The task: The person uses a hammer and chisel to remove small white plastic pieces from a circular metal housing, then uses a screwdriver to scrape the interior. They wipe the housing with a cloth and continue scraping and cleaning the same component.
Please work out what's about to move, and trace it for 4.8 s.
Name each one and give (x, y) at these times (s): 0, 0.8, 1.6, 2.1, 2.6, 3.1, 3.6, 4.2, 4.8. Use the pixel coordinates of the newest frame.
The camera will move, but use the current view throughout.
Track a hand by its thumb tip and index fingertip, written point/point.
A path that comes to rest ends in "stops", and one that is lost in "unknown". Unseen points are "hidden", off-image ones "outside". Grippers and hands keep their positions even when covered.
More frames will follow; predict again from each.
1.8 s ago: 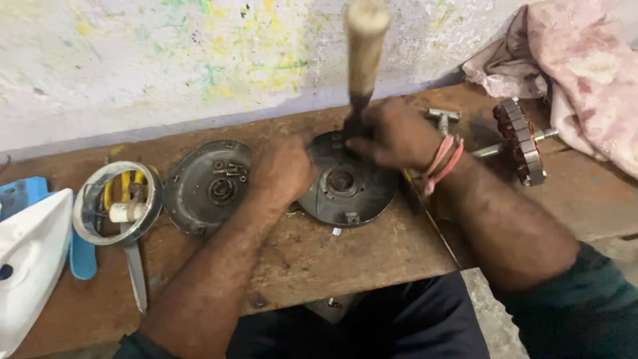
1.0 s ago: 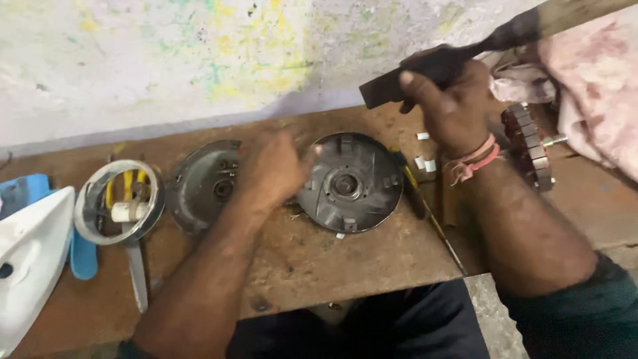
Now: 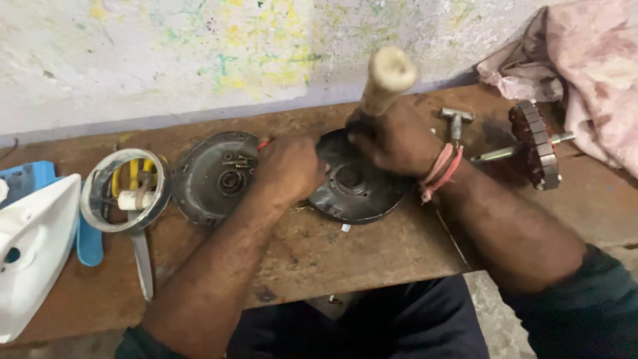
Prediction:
wooden-handled chisel: (374, 105) (388, 124) (382, 155) (406, 124) (405, 137) (396, 141) (436, 60) (304, 74) (309, 73)
left hand: (321, 166)/(312, 146) (312, 161)/(318, 121) (311, 154)/(313, 149) (310, 153)/(309, 146) (308, 154)/(312, 142) (311, 157)/(315, 135) (318, 146)/(317, 120) (346, 139)/(343, 114) (344, 129)/(338, 124)
right hand: (356, 140)/(351, 127) (357, 151)/(348, 138) (373, 160)/(358, 142) (380, 149)/(374, 147) (371, 151)/(353, 140) (403, 126)/(363, 128) (389, 101)/(392, 96) (367, 104)/(367, 109) (381, 149)/(367, 135)

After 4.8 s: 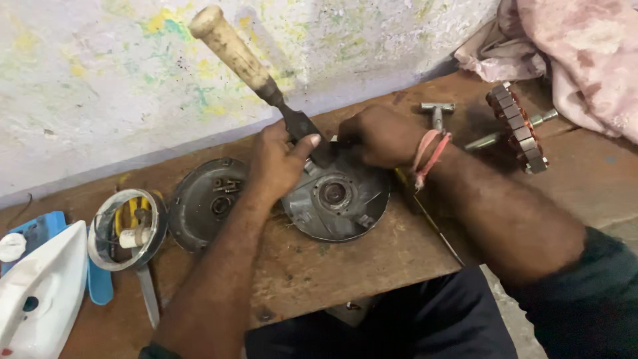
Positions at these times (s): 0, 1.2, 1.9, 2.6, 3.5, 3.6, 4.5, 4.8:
wooden-handled chisel: (271, 94) (282, 82) (271, 81) (233, 70) (309, 129) stops
yellow-handled screwdriver: (419, 203) (419, 203) (419, 203) (419, 203) (423, 195) (423, 191) (271, 163) hidden
left hand: (315, 139)/(309, 135) (314, 135)/(307, 131) (310, 134)/(302, 131) (260, 130)/(259, 116) (300, 162)/(295, 128) (299, 164)/(301, 129) (292, 133)/(286, 130) (291, 135)/(285, 127)
right hand: (356, 152)/(341, 141) (352, 157)/(335, 146) (345, 154)/(336, 145) (366, 114)/(374, 105) (389, 151)/(387, 141) (386, 146)/(394, 137) (332, 140)/(325, 135) (304, 202)/(295, 196)

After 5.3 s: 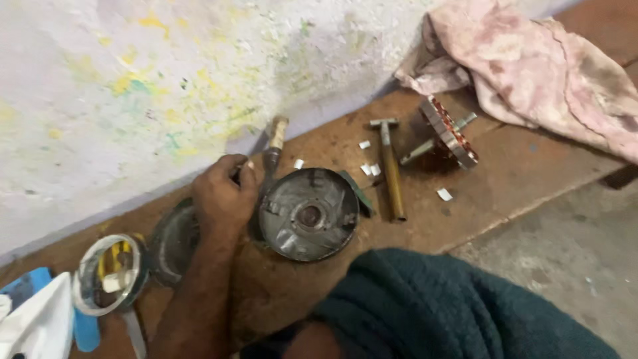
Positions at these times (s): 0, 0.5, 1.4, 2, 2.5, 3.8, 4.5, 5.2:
round dark metal housing with inner tabs: (309, 214) (309, 214) (309, 214) (307, 211) (307, 212) (301, 182) stops
yellow-handled screwdriver: hidden hidden (203, 129) (290, 123) (299, 159) (292, 158) stops
left hand: (248, 162)/(241, 155) (241, 162)/(236, 155) (263, 172)/(257, 149) (275, 183)/(274, 181) (267, 189)/(255, 174) (256, 181)/(244, 158) (257, 182)/(248, 161) (254, 178)/(243, 157)
right hand: (227, 232)/(222, 226) (218, 223)/(212, 217) (237, 97)/(241, 75) (282, 166)/(283, 162) (304, 198)/(298, 192) (295, 183)/(295, 174) (295, 180)/(292, 173) (290, 181)/(288, 173)

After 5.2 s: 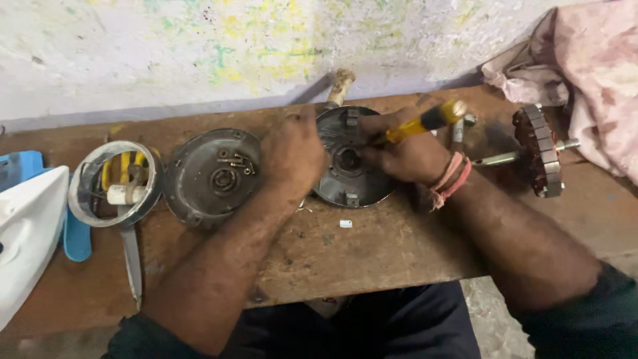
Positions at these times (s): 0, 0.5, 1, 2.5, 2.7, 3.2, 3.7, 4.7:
round dark metal housing with inner tabs: (352, 159) (349, 157) (351, 152) (352, 155) (349, 154) (348, 152) (366, 165) (359, 158)
yellow-handled screwdriver: (399, 132) (397, 128) (394, 129) (413, 110) (395, 122) (425, 102) (470, 119) (285, 99)
stained pink cloth: (582, 72) (582, 72) (582, 72) (582, 72) (582, 72) (582, 72) (582, 72) outside
left hand: (309, 135)/(304, 106) (311, 144)/(303, 106) (307, 131)/(303, 108) (310, 134)/(307, 117) (311, 130)/(308, 117) (318, 141)/(302, 118) (363, 148)/(367, 118) (313, 108)/(316, 106)
right hand: (358, 152)/(360, 144) (356, 157)/(357, 146) (360, 149)/(360, 141) (368, 152)/(364, 142) (362, 151)/(358, 142) (367, 136)/(369, 135) (383, 130)/(386, 130) (592, 55)/(583, 43)

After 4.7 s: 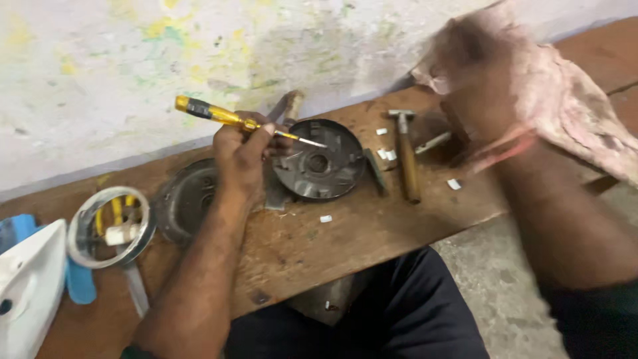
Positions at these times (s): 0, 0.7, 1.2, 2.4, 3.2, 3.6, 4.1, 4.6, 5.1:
yellow-handled screwdriver: (244, 122) (232, 122) (241, 126) (241, 124) (229, 115) (323, 165) (377, 170) (371, 168) (364, 180)
stained pink cloth: (533, 90) (479, 63) (462, 74) (390, 97) (473, 47) (458, 82) stops
left hand: (268, 125)/(271, 123) (257, 117)/(258, 122) (266, 120)/(266, 126) (273, 126)/(270, 126) (249, 109)/(253, 114) (306, 151)/(315, 138) (284, 141)/(276, 107) (284, 151)/(278, 124) (280, 154)/(282, 125)
right hand: (459, 48)/(451, 41) (523, 60)/(529, 60) (414, 152)/(413, 130) (311, 147)/(312, 132) (505, 40)/(501, 45) (401, 108)/(379, 123) (388, 177)/(376, 164) (384, 182)/(373, 179) (384, 206)/(362, 182)

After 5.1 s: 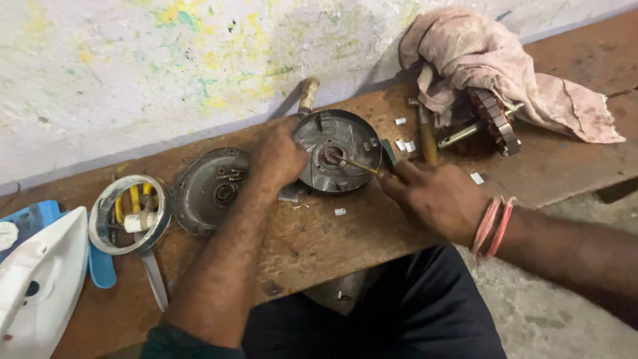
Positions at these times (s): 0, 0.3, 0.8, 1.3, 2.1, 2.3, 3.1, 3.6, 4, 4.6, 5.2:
yellow-handled screwdriver: (384, 175) (385, 179) (393, 181) (393, 179) (398, 177) (437, 147) (454, 139) (410, 136) (353, 87) (338, 101) (336, 83)
small dark metal washer: (332, 156) (332, 156) (330, 153) (320, 142) (326, 142) (300, 123) (387, 116) (389, 113) hidden hidden hidden
left hand: (297, 147)/(300, 117) (297, 147)/(298, 119) (303, 136)/(299, 106) (333, 162)/(331, 121) (333, 156)/(331, 127) (313, 131)/(304, 109) (390, 119)/(394, 111) (350, 121)/(362, 96) (320, 118)/(323, 104) (291, 147)/(285, 130) (286, 145)/(289, 121)
right hand: (405, 201)/(381, 176) (399, 205)/(396, 183) (405, 202)/(398, 182) (406, 202)/(404, 177) (414, 197)/(412, 174) (449, 170)/(451, 151) (472, 163)/(475, 144) (426, 153)/(435, 136) (327, 114)/(328, 87) (325, 137)/(328, 125) (324, 123)/(329, 115)

